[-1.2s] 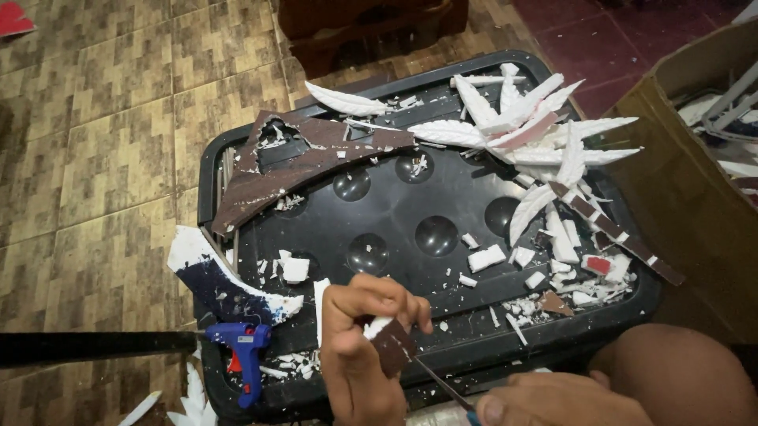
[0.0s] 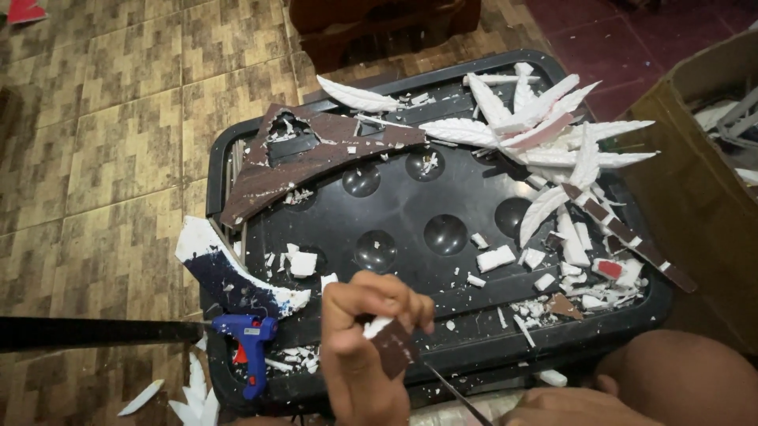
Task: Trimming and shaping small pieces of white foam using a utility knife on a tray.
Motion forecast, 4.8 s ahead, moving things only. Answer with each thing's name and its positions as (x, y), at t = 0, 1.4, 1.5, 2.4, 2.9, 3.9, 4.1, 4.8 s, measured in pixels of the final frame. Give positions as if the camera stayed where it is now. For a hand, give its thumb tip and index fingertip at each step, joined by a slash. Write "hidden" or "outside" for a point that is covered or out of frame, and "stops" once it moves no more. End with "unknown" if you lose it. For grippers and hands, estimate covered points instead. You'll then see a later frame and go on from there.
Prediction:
small brown and white foam block: (391, 346) (390, 348) (396, 354) (396, 358) (406, 360) (383, 351) (390, 360) (405, 364)
utility knife with blue handle: (467, 405) (456, 399) (451, 396) (452, 407) (459, 405) (456, 411) (455, 413) (458, 405)
left hand: (347, 327)/(386, 313) (348, 340)/(386, 315) (355, 347)/(389, 319) (353, 344)/(386, 324) (361, 359)/(402, 327) (367, 321)/(375, 315) (378, 328)/(383, 322) (359, 375)/(406, 331)
right hand: (498, 424)/outside (503, 425)/outside (495, 421)/outside (482, 407)/(492, 421) outside unknown

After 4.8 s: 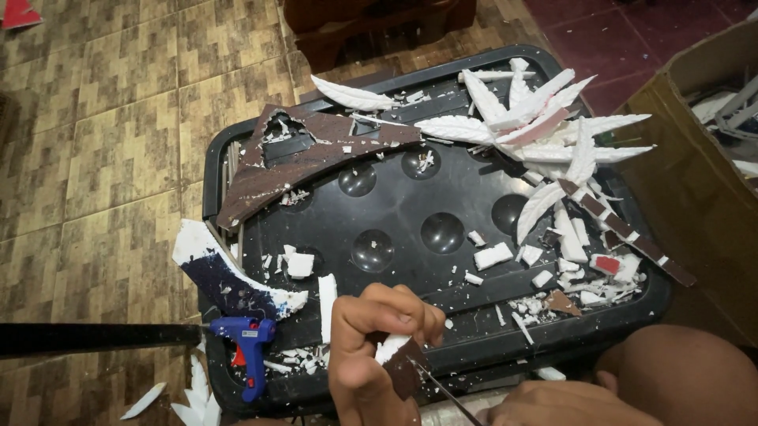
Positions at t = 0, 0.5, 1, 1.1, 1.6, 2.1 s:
small brown and white foam block: (402, 363) (403, 365) (388, 354) (398, 356) (406, 365) (420, 360)
left hand: (353, 375)/(403, 330) (359, 372)/(406, 334) (347, 341)/(389, 322) (351, 353)/(397, 324) (361, 372)/(408, 332) (378, 362)/(419, 331)
right hand: outside outside outside outside outside (556, 425)/outside

